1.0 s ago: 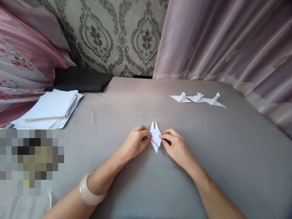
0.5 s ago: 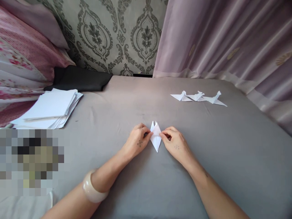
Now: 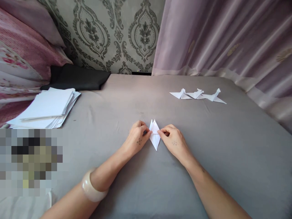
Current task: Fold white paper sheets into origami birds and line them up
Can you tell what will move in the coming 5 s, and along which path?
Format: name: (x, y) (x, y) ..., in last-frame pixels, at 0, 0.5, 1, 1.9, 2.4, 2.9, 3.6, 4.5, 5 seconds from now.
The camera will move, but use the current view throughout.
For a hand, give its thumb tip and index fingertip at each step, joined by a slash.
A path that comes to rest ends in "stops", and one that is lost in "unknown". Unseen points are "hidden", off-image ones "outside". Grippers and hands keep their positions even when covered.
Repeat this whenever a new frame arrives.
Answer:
partly folded white paper bird: (155, 134) (155, 135) (155, 134) (153, 136) (156, 126) (162, 130) (153, 137) (152, 132) (152, 132)
left hand: (150, 132)/(149, 136) (152, 134)/(156, 134) (150, 141)/(154, 139) (148, 134)/(149, 131) (152, 129)/(148, 123) (152, 131)/(149, 118) (147, 140)/(147, 141) (147, 135)/(147, 137) (147, 135)/(146, 138)
right hand: (159, 132)/(159, 135) (160, 132)/(161, 134) (167, 143)/(158, 134) (159, 136)/(158, 136) (156, 139)/(164, 122) (168, 135)/(162, 133) (161, 144)/(157, 136) (158, 135)/(158, 140) (158, 135)/(158, 140)

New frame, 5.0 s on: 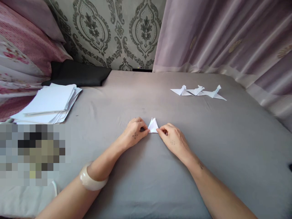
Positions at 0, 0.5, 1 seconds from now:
left hand: (148, 130)/(147, 133) (152, 137)/(154, 137) (150, 142)/(154, 138)
right hand: (159, 130)/(159, 134) (161, 136)/(154, 134) (161, 141)/(155, 135)

